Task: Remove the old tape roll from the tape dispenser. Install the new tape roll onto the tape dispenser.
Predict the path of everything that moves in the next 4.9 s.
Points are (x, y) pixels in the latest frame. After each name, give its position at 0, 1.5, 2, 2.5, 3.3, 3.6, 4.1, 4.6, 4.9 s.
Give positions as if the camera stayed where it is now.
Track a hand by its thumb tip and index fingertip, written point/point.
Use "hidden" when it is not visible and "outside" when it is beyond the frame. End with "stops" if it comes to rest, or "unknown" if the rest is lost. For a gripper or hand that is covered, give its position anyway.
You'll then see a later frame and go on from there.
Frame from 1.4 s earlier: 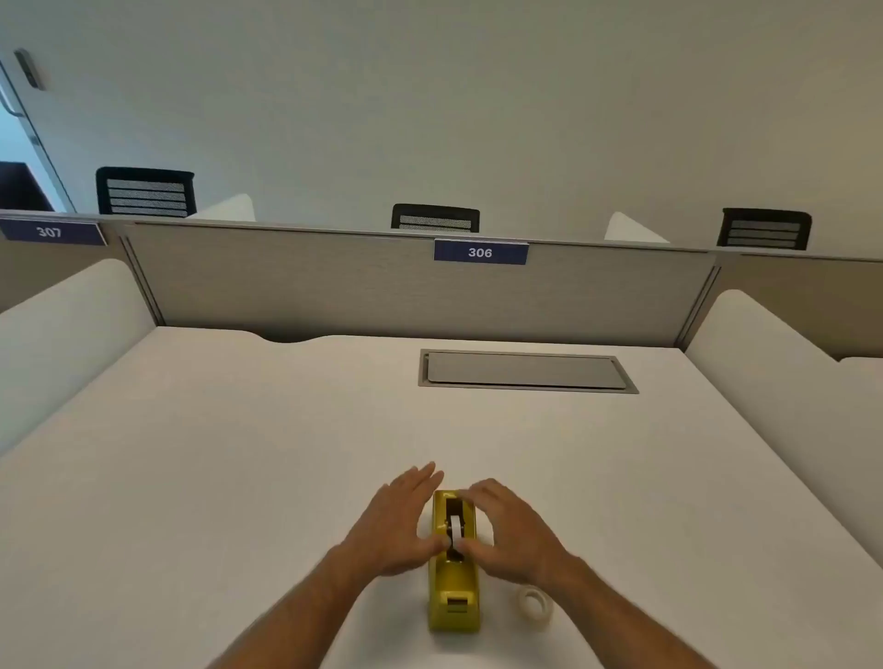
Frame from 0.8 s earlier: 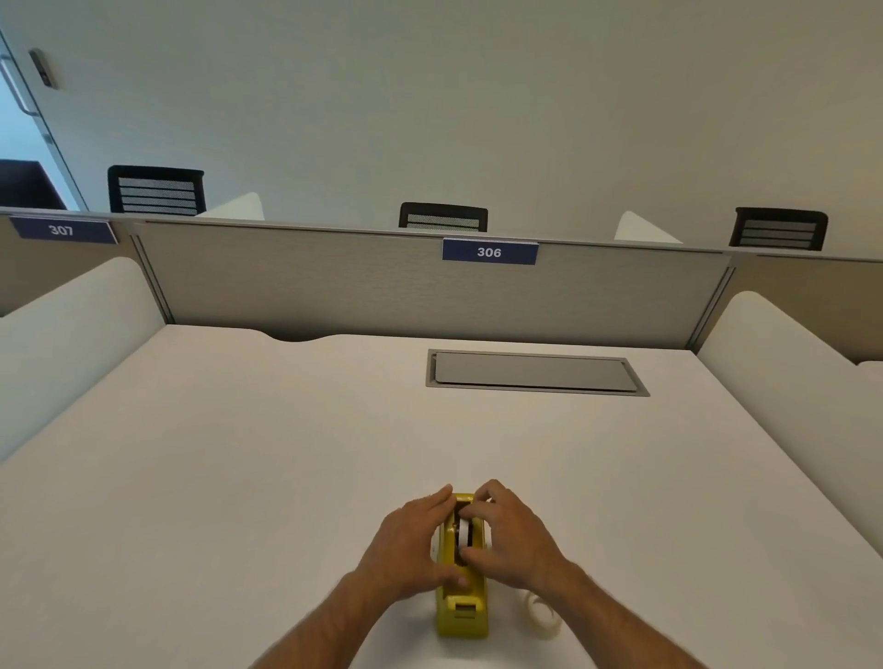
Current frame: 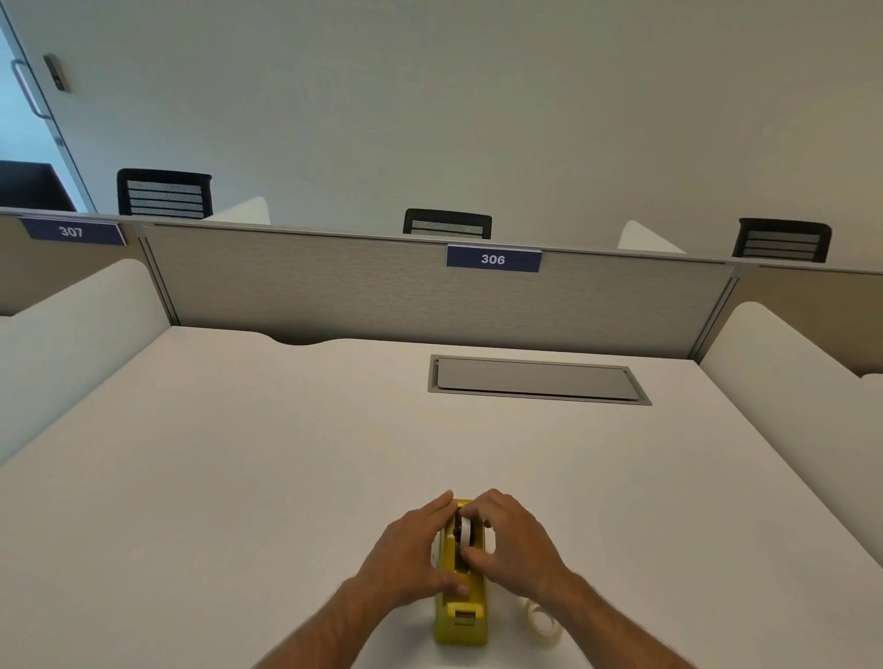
thin white used tape roll: (465, 532) (474, 538) (476, 539) (473, 535) (481, 524) (519, 532) (525, 558) (525, 557) hidden
cream full tape roll: (542, 622) (542, 622) (542, 622) (542, 622) (542, 622) (542, 622) (542, 622) (539, 610) (510, 565)
small black tape spindle: hidden (477, 535) (479, 537) (476, 532) (467, 526) (467, 520) (473, 525) stops
left hand: (474, 587)/(457, 494) (470, 548)/(479, 535) (471, 546)/(483, 532) (467, 539)/(479, 528) (466, 528)/(478, 514) (461, 532)/(470, 511) (471, 536)/(472, 515) stops
right hand: (461, 545)/(458, 513) (467, 544)/(466, 526) (468, 543)/(467, 525) (465, 539)/(465, 522) (480, 515)/(472, 507) (517, 523)/(517, 522) (522, 548)/(532, 551) (511, 628)/(521, 591) (498, 590)/(503, 551)

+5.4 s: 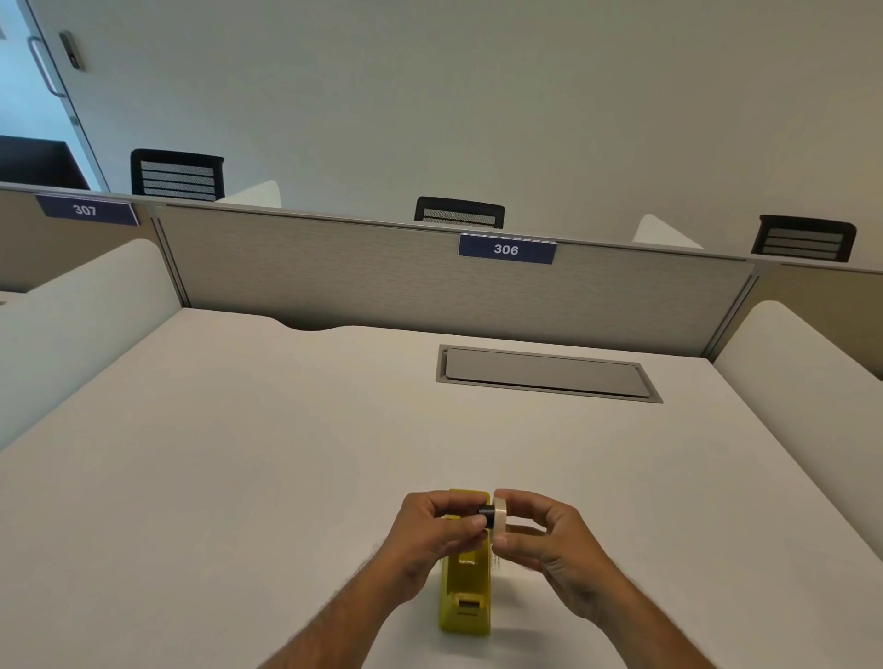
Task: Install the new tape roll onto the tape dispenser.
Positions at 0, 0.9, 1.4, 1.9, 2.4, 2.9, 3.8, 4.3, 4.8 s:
cream full tape roll: (499, 521) (486, 524) (472, 518) (469, 518) (469, 524) (468, 530) stops
small black tape spindle: (487, 516) (479, 524) (466, 521) (465, 522) (465, 527) (465, 532) hidden hidden hidden
left hand: (483, 524)/(488, 503) (469, 532)/(481, 508) (461, 541)/(452, 496) (460, 545)/(454, 496) (460, 545)/(454, 495) (462, 543)/(460, 497) (469, 551)/(466, 505) stops
right hand: (493, 551)/(492, 503) (478, 559)/(482, 511) (462, 547)/(468, 499) (461, 545)/(464, 497) (462, 543)/(463, 495) (464, 549)/(460, 499) (465, 534)/(461, 524) stops

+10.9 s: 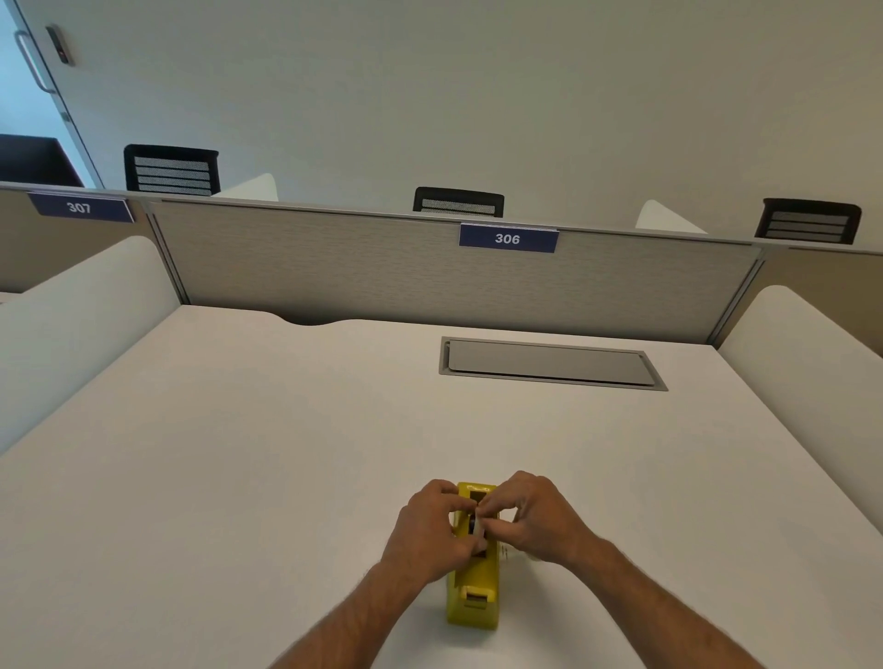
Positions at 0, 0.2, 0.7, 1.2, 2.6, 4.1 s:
left hand: (490, 542)/(478, 499) (492, 545)/(478, 502) (492, 549)/(482, 498) (492, 548)/(479, 501) (477, 577)/(469, 478) (478, 581)/(466, 480)
right hand: (481, 522)/(474, 513) (479, 531)/(471, 511) (481, 527)/(474, 519) (483, 529)/(486, 529) (481, 559)/(488, 557) (479, 629)/(477, 608)

